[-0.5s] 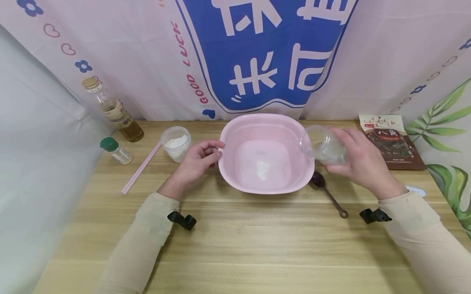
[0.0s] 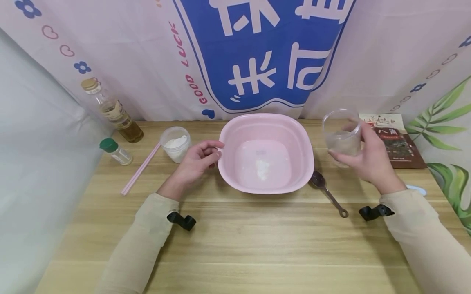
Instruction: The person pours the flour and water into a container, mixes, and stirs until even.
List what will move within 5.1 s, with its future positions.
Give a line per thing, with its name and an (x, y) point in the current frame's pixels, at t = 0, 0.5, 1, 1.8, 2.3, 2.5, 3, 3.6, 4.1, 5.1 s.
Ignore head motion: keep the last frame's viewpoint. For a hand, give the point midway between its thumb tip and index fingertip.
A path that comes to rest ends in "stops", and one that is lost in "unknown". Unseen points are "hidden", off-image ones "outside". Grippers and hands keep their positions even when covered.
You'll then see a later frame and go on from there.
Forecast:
clear water carafe: (343, 138) (351, 132) (349, 129) stops
brown measuring spoon: (327, 192) (327, 192) (327, 192) (327, 192) (327, 192) (327, 192) (326, 194) (329, 187) (338, 164) (287, 170)
right hand: (332, 136) (343, 123) (341, 120) (350, 156) (334, 192) (329, 201) (327, 206) (333, 201) (342, 181) (285, 166)

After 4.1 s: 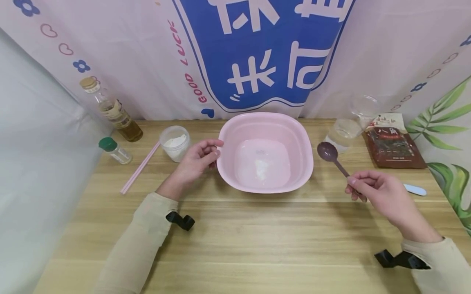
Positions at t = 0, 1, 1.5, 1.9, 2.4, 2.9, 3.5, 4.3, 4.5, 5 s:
brown measuring spoon: (338, 163) (287, 169) (277, 158) (282, 158) (278, 151) (275, 165) (277, 165) (270, 167) (273, 156) (280, 161)
right hand: (342, 180) (285, 166) (277, 159) (280, 157) (276, 152) (280, 162) (281, 162) (276, 163) (277, 156) (283, 160)

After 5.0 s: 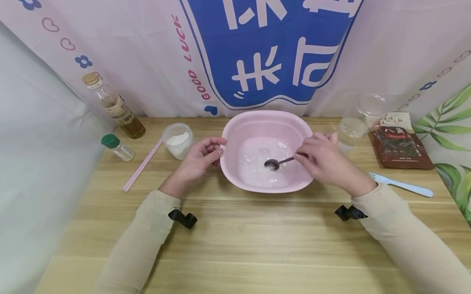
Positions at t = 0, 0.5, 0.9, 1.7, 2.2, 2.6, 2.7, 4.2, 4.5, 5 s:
brown measuring spoon: (285, 161) (282, 156) (278, 169) (282, 163) (282, 152) (280, 169) (275, 167) (276, 165) (287, 154) (281, 155)

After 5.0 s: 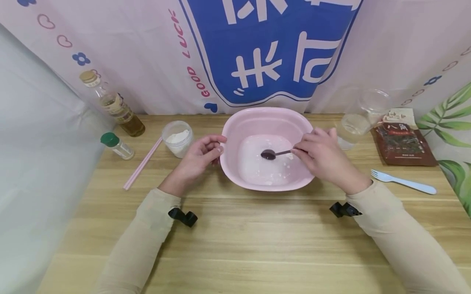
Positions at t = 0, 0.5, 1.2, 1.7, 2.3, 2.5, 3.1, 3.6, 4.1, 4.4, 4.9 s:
brown measuring spoon: (281, 153) (275, 165) (280, 167) (292, 154) (286, 149) (295, 145) (294, 152) (293, 156) (294, 151) (283, 147) (290, 144)
right hand: (286, 154) (281, 164) (287, 162) (296, 152) (290, 150) (302, 144) (299, 144) (299, 147) (299, 142) (290, 142) (296, 139)

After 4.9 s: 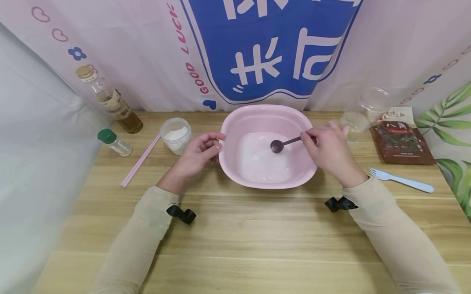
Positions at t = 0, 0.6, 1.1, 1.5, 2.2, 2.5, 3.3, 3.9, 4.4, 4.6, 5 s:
brown measuring spoon: (289, 142) (267, 152) (291, 139) (273, 152) (283, 141) (278, 150) (275, 151) (276, 147) (271, 167) (264, 168) (266, 157)
right hand: (295, 137) (272, 147) (295, 136) (279, 155) (287, 145) (282, 154) (280, 155) (280, 152) (279, 167) (273, 169) (271, 160)

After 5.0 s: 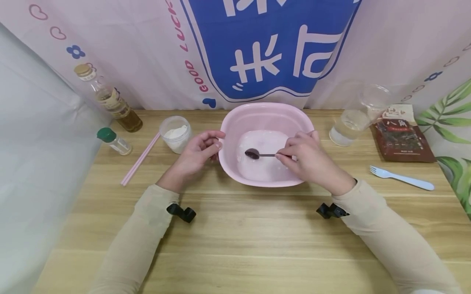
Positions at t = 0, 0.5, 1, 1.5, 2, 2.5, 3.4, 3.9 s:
brown measuring spoon: (266, 155) (286, 137) (269, 143) (268, 172) (293, 143) (259, 155) (292, 137) (270, 163)
right hand: (271, 158) (290, 141) (273, 148) (277, 170) (297, 147) (265, 157) (296, 140) (278, 164)

